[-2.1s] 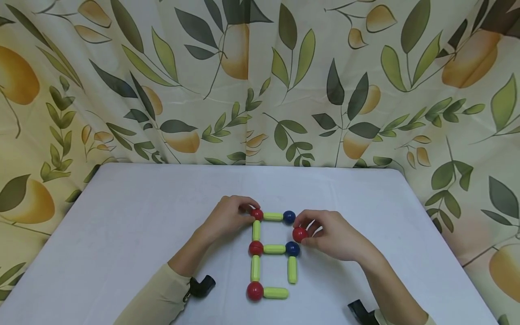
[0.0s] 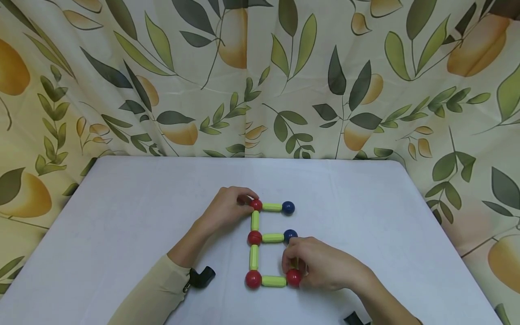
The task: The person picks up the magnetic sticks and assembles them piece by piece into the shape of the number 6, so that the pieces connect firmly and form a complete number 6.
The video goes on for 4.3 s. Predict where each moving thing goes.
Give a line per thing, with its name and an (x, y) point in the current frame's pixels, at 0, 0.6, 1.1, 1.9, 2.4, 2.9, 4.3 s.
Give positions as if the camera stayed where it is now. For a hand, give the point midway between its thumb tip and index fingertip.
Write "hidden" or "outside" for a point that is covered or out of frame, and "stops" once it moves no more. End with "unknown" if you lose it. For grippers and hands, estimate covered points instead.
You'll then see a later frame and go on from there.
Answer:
right hand: (300, 279) (299, 276) (299, 277) (298, 276) (293, 279) (289, 284) (287, 279)

